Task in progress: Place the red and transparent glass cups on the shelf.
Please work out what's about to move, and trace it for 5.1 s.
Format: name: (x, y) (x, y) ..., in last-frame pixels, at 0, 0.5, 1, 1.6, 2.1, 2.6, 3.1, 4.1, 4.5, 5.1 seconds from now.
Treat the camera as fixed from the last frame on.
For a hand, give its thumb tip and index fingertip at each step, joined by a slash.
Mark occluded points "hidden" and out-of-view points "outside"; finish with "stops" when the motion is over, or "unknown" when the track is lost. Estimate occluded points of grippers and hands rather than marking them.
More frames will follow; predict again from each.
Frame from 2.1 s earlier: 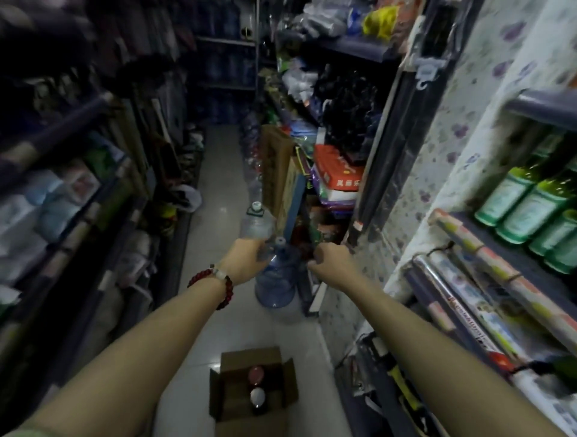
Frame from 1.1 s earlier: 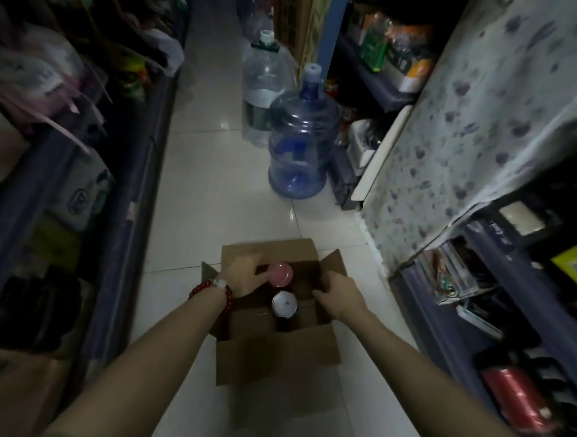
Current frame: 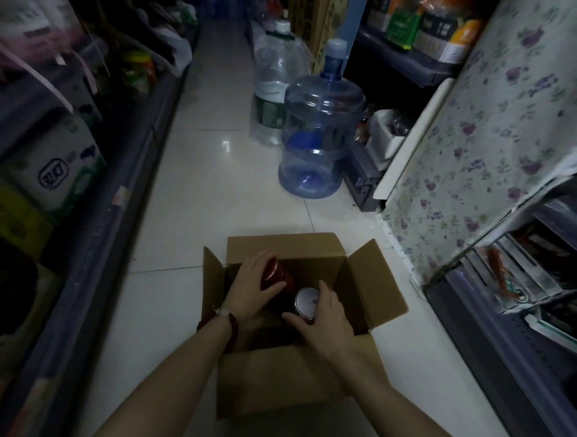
red-sleeved glass cup: (275, 281) (282, 279) (295, 271) hidden hidden hidden hidden hidden hidden hidden
transparent glass cup with silver lid: (306, 306) (311, 306) (362, 280) hidden hidden hidden hidden hidden hidden hidden
left hand: (284, 281)/(277, 252) (292, 280)/(274, 249) (310, 264)/(287, 224) unknown
right hand: (282, 312)/(319, 278) (291, 313)/(318, 284) (336, 285)/(366, 256) unknown

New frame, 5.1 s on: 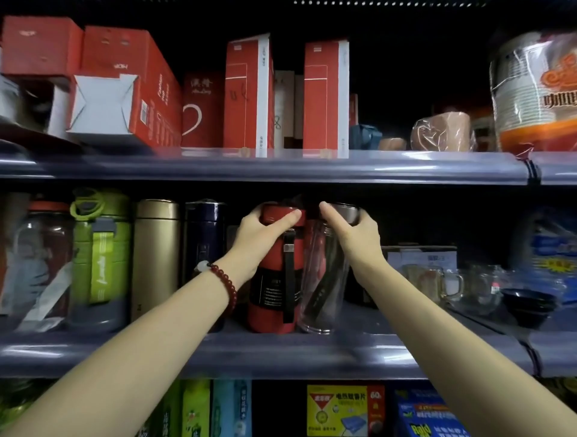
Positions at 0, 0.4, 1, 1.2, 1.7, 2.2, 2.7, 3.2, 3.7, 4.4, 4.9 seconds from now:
red-sleeved glass cup: (278, 269) (274, 271) (273, 269) (273, 269) (270, 269) (270, 268) (269, 268) (268, 270) (267, 271) stops
transparent glass cup with silver lid: (326, 268) (318, 271) (316, 269) (317, 269) (314, 269) (314, 268) (315, 268) (318, 271) (316, 272) (311, 266) (311, 266)
left hand: (301, 213)/(290, 208) (271, 220)/(272, 213) (290, 247)/(261, 230) (287, 291)/(257, 240) (292, 307)/(249, 252) (291, 308)/(253, 252) (292, 305)/(246, 250) (292, 321)/(244, 251) (271, 327)/(244, 293) (188, 309)/(193, 296) (119, 313)/(115, 298)
right hand: (319, 204)/(332, 206) (302, 222)/(320, 218) (298, 256)/(314, 250) (294, 271)/(318, 259) (303, 280)/(320, 260) (312, 284)/(313, 271) (296, 298)/(320, 282) (301, 304)/(323, 281) (307, 310)/(329, 290) (258, 314)/(266, 317) (179, 312)/(209, 305)

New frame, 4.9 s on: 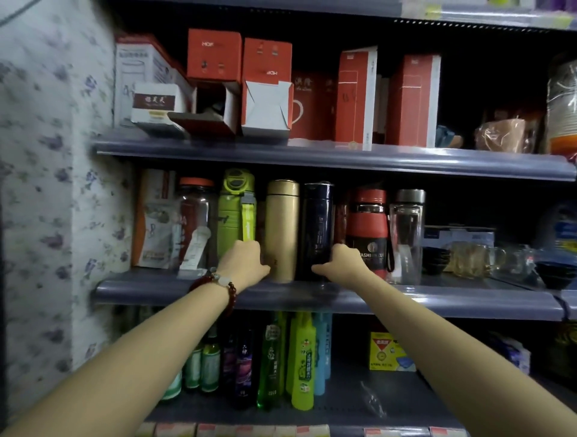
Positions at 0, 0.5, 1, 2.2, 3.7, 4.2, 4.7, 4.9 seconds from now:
left hand: (268, 264)/(257, 254) (295, 269)/(260, 237) (303, 269)/(266, 240) (261, 280)/(262, 268) (216, 252)/(182, 236) (214, 258)/(184, 236) (207, 265)/(179, 224) (206, 265)/(179, 223)
right hand: (311, 266)/(327, 262) (304, 265)/(325, 243) (307, 266)/(330, 246) (302, 257)/(316, 271) (217, 249)/(246, 242) (219, 254)/(251, 241) (213, 263)/(236, 245) (200, 245)/(232, 242)

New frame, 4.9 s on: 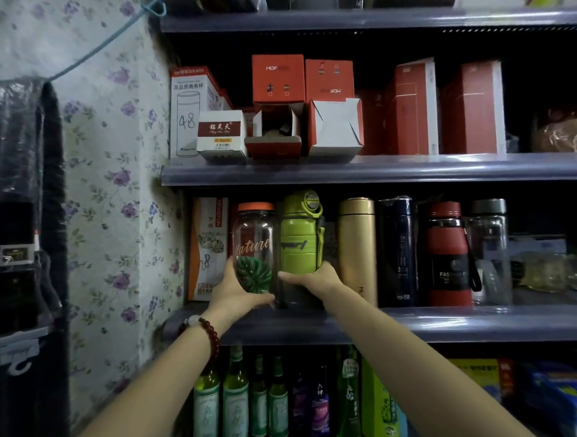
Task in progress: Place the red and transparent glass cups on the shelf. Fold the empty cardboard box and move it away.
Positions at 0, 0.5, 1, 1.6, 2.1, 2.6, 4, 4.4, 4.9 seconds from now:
green sport bottle: (301, 248) (300, 249) (309, 248) (311, 248) (314, 264) (314, 264) (314, 264) hidden hidden
left hand: (276, 296)/(239, 252) (272, 296)/(236, 255) (281, 293)/(246, 257) (283, 301)/(247, 279) (268, 298)/(244, 291) (295, 308)/(284, 299) unknown
right hand: (270, 274)/(295, 268) (277, 279)/(316, 270) (286, 287)/(319, 269) (290, 290)/(326, 274) (315, 301)/(329, 293) (361, 311)/(361, 302) outside unknown

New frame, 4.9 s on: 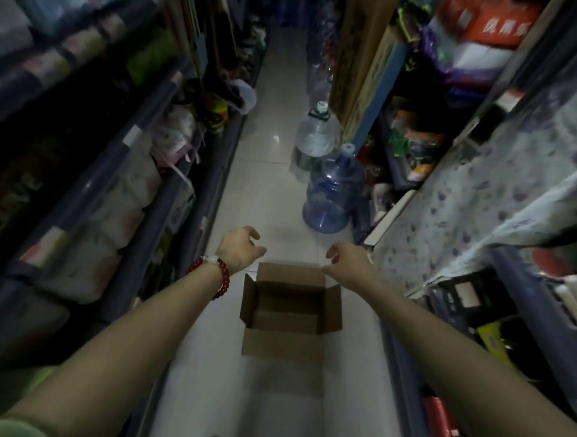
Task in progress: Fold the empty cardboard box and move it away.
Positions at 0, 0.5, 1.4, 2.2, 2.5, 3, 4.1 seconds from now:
brown cardboard box: (288, 309) (288, 309) (292, 316) (288, 314) (288, 312) (288, 317) (286, 324)
left hand: (267, 247)/(257, 237) (256, 292)/(252, 284) (283, 300)/(276, 286) (282, 301)/(277, 287) (281, 303)/(275, 288) (281, 307)/(276, 291) (244, 334)/(242, 315)
right hand: (322, 267)/(326, 256) (307, 303)/(309, 302) (339, 299)/(357, 287) (308, 293)/(320, 276) (308, 295)/(319, 271) (311, 295)/(324, 273) (307, 315)/(313, 304)

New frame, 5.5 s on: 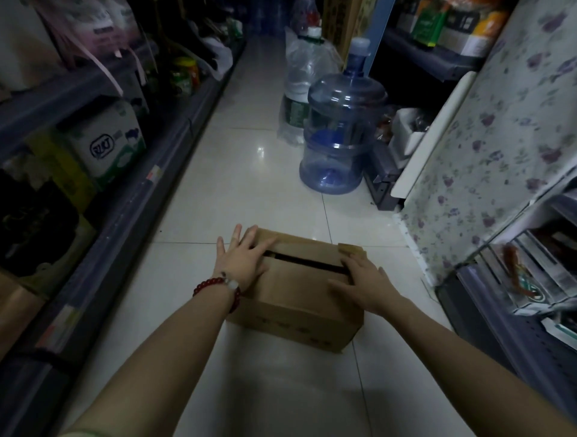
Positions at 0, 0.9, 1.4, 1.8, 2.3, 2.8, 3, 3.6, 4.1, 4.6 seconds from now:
brown cardboard box: (298, 287) (296, 280) (305, 213) outside hidden hidden outside outside outside outside
left hand: (268, 262)/(275, 234) (267, 265)/(259, 246) (256, 195)/(248, 176) outside unknown
right hand: (328, 278)/(338, 256) (333, 277)/(344, 256) (365, 209)/(372, 186) outside unknown

